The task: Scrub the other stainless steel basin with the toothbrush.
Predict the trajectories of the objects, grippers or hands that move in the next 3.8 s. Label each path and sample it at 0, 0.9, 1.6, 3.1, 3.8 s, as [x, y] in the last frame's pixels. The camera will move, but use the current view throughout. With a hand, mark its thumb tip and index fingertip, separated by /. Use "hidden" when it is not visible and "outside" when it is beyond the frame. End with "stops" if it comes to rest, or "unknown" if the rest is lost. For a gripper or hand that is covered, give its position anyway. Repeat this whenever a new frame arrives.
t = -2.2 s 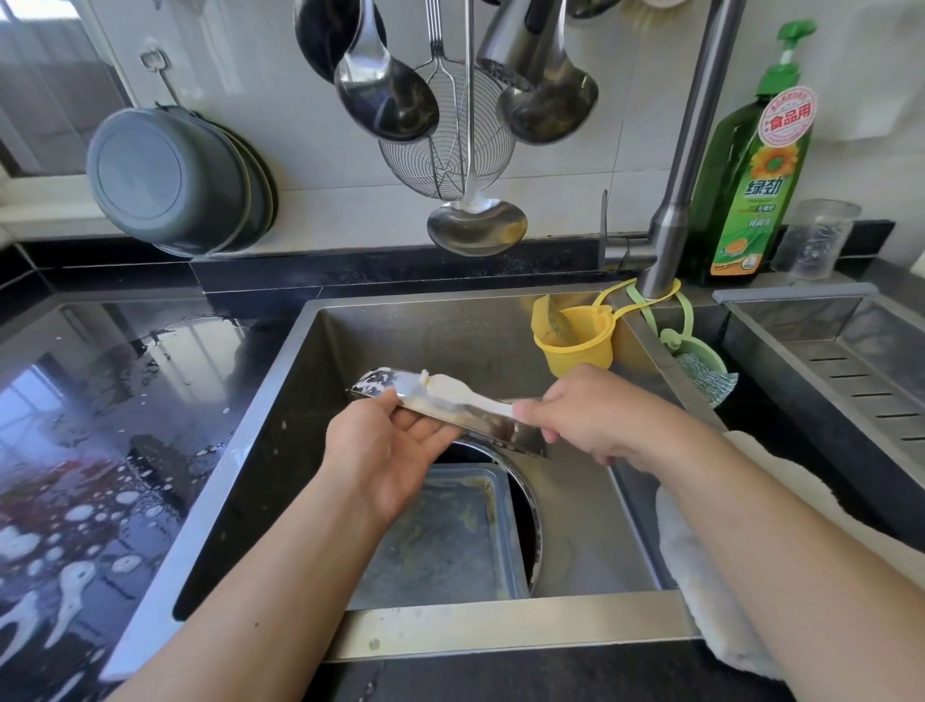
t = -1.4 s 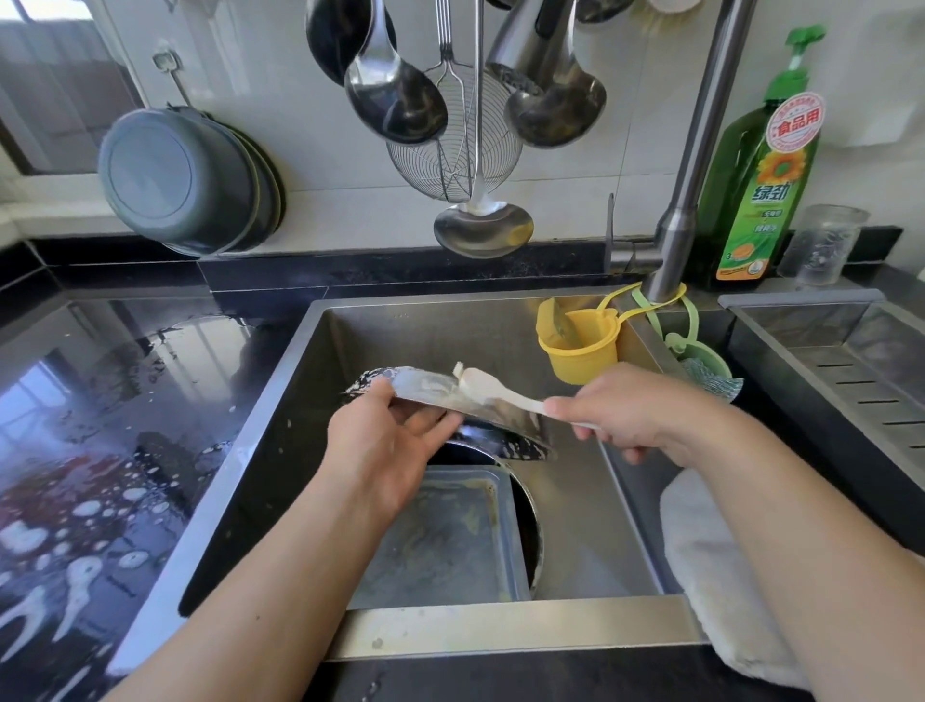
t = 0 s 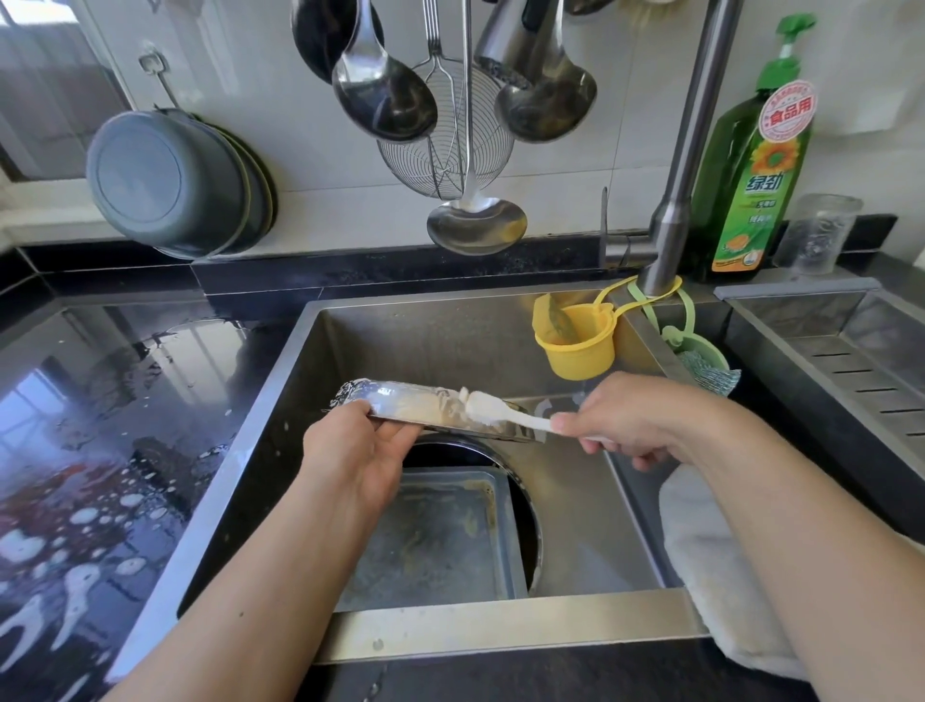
round stainless steel basin: [437, 410] [419, 380] [417, 389] [439, 419] [459, 430]
white toothbrush: [529, 421] [530, 374] [543, 392] [475, 378] [450, 375]
left hand: [375, 409]/[391, 397] [341, 419]/[333, 395] [342, 421]/[336, 396] [329, 389]/[326, 414] [348, 360]/[356, 408]
right hand: [551, 412]/[589, 448] [549, 387]/[561, 435] [560, 400]/[587, 439] [501, 377]/[543, 418] [472, 381]/[502, 429]

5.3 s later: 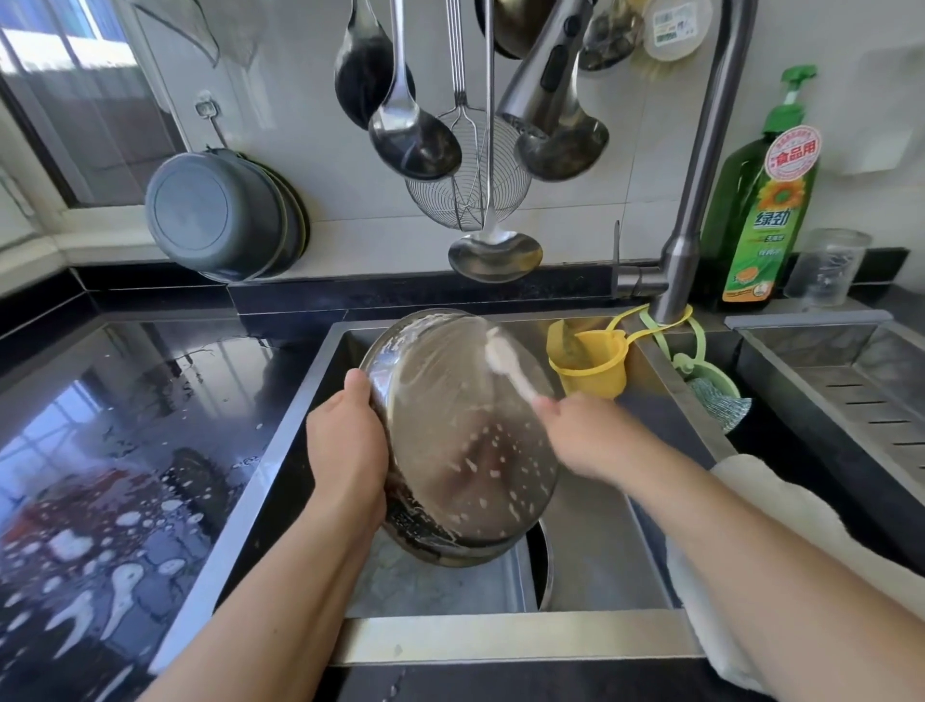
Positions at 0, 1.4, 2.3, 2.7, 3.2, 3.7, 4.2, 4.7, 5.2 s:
round stainless steel basin: [457, 436] [462, 414] [458, 425] [463, 436] [438, 422] [447, 412] [446, 415] [413, 386] [368, 371]
white toothbrush: [520, 382] [504, 368] [474, 404] [450, 453] [479, 483] [503, 384] [503, 379] [463, 439] [453, 440]
left hand: [355, 376]/[364, 418] [358, 360]/[358, 409] [358, 365]/[381, 390] [366, 374]/[387, 398] [334, 369]/[364, 386] [340, 369]/[377, 383] [334, 367]/[360, 392] [296, 378]/[325, 401] [255, 395]/[286, 410]
right hand: [531, 386]/[549, 433] [527, 382]/[525, 434] [491, 409]/[518, 463] [474, 447]/[517, 488] [499, 474]/[551, 499] [514, 399]/[541, 445] [517, 389]/[530, 434] [483, 440]/[515, 483] [482, 446]/[520, 493]

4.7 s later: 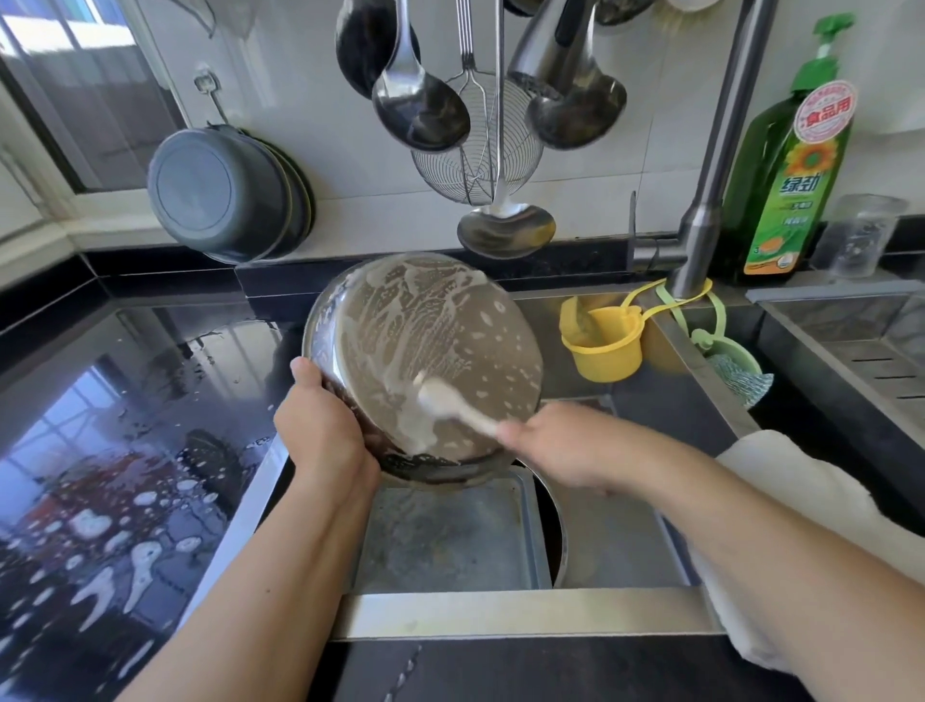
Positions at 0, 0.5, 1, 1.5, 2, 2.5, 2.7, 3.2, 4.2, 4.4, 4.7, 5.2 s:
round stainless steel basin: [423, 366] [378, 351] [375, 349] [379, 345] [382, 350] [388, 350] [400, 347] [388, 353] [407, 371] [399, 367] [417, 370] [441, 403]
white toothbrush: [476, 420] [465, 420] [495, 403] [526, 381] [482, 418] [528, 371] [545, 361] [525, 373] [484, 418] [526, 396] [534, 391] [545, 393]
left hand: [305, 359]/[335, 382] [264, 376]/[296, 391] [257, 371]/[297, 384] [251, 363]/[296, 373] [258, 371]/[299, 379] [283, 383]/[305, 397] [295, 385]/[307, 401] [286, 388]/[310, 390] [289, 378]/[321, 393] [288, 370]/[320, 393] [298, 363]/[329, 393] [320, 363]/[355, 391]
right hand: [496, 420]/[529, 463] [496, 426]/[534, 474] [520, 413]/[545, 457] [547, 392]/[565, 432] [515, 424]/[543, 474] [547, 385]/[569, 434] [550, 366]/[565, 417] [535, 381]/[552, 432] [513, 424]/[542, 472] [543, 409]/[556, 454] [547, 402]/[559, 451] [560, 400]/[577, 441]

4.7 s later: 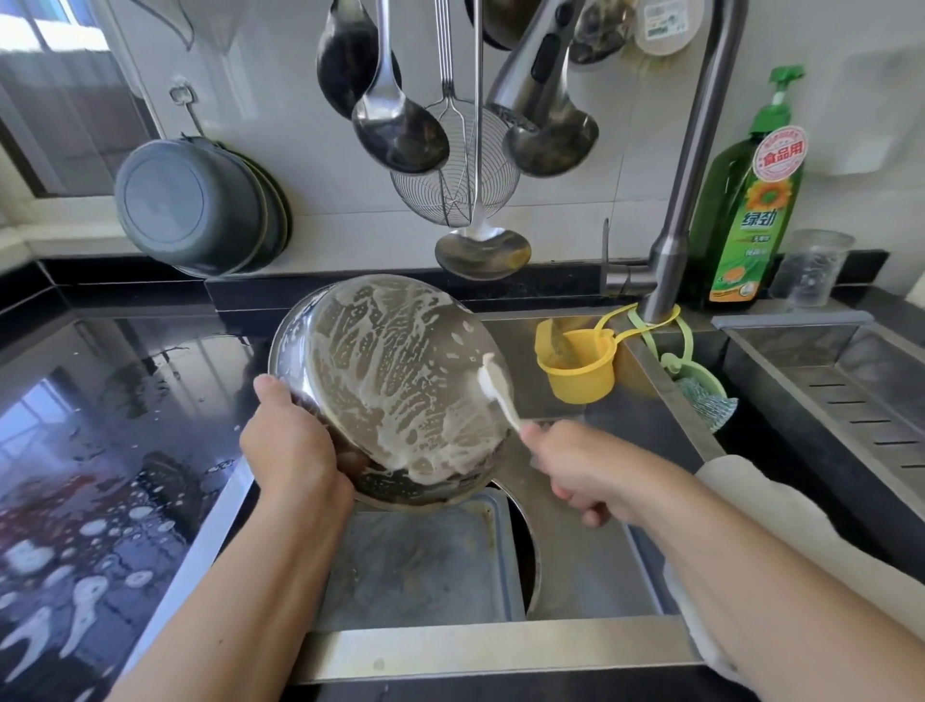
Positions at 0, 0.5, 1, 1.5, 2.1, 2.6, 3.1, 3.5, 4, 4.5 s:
round stainless steel basin: [392, 389] [415, 423] [430, 414] [429, 416] [407, 407] [395, 404] [388, 398] [420, 432] [444, 525] [501, 516]
white toothbrush: [509, 411] [519, 413] [487, 410] [519, 390] [532, 399] [545, 401] [518, 409] [549, 396] [535, 413] [520, 402]
left hand: [267, 381]/[299, 413] [291, 381]/[327, 411] [313, 362]/[353, 383] [317, 354]/[353, 374] [286, 366]/[323, 375] [271, 376]/[302, 390] [264, 385]/[290, 404] [303, 384]/[337, 403] [345, 448]/[357, 467] [412, 430]/[417, 437]
right hand: [522, 422]/[533, 472] [534, 420]/[551, 462] [512, 414]/[527, 462] [540, 396]/[554, 445] [556, 408]/[570, 457] [556, 414]/[573, 455] [536, 410]/[559, 456] [572, 404]/[575, 453] [559, 416]/[564, 460] [551, 420]/[543, 445]

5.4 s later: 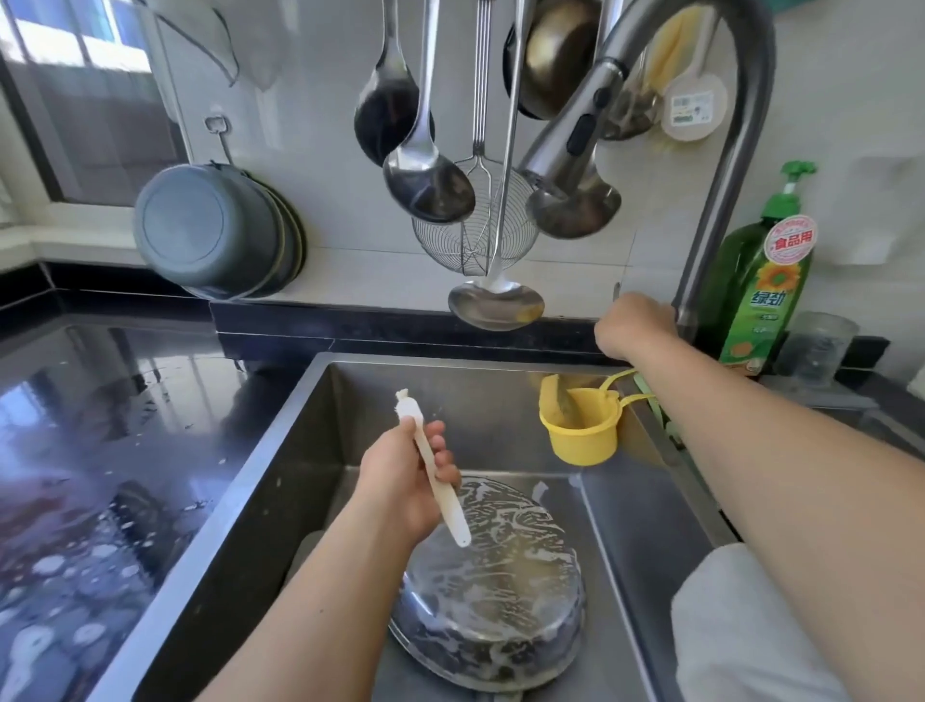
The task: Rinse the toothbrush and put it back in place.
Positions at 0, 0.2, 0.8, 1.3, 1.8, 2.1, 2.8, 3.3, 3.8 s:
white toothbrush: [435, 472] [436, 471] [432, 502] [465, 508] [482, 474] [454, 526] [452, 551] [457, 534] [478, 512]
pull-out faucet spray head: [572, 133] [572, 133] [569, 132] [530, 336] [505, 344] [535, 347] [522, 347] stops
faucet lever handle: [616, 301] [597, 319] [610, 325] hidden hidden hidden hidden hidden hidden
left hand: [415, 424]/[447, 430] [414, 421]/[454, 425] [440, 446]/[451, 458] [461, 460]/[482, 458] [497, 447]/[503, 461] [493, 494]/[502, 466] [481, 443]/[499, 467] [468, 428]/[492, 450] [489, 474]/[513, 451]
right hand: [613, 326]/[623, 325] [601, 342]/[614, 335] [578, 74]/[558, 113] [502, 313]/[517, 316] [486, 324]/[496, 317] [511, 327]/[527, 321] [499, 328]/[514, 322] [502, 324]/[517, 321] [505, 325]/[521, 319]

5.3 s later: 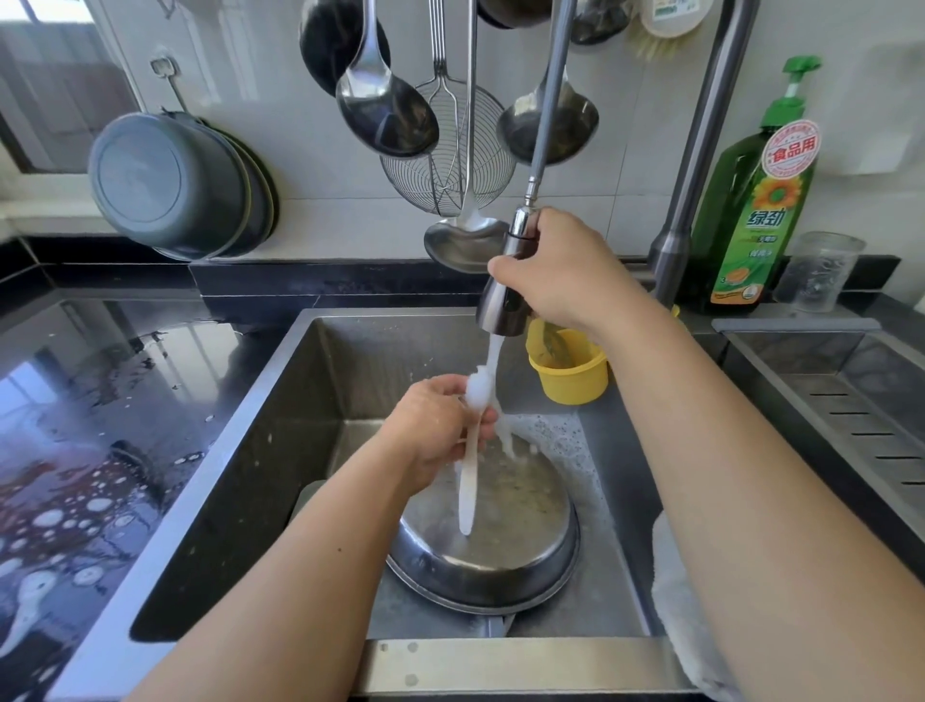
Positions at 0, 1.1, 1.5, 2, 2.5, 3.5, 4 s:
white toothbrush: [471, 452] [456, 442] [471, 439] [478, 433] [480, 429] [465, 447] [486, 414]
pull-out faucet spray head: [510, 279] [499, 279] [498, 278] [504, 281] [509, 284] [532, 62] [532, 62]
left hand: [474, 414]/[492, 396] [462, 369]/[477, 381] [465, 374]/[497, 377] [464, 376]/[490, 375] [470, 371]/[491, 365] [469, 387]/[484, 389] [470, 357]/[466, 359]
right hand: [490, 257]/[507, 243] [479, 255]/[495, 243] [480, 253]/[496, 244] [481, 263]/[496, 254] [488, 268]/[501, 257] [605, 270]/[609, 246] [677, 316]/[662, 305]

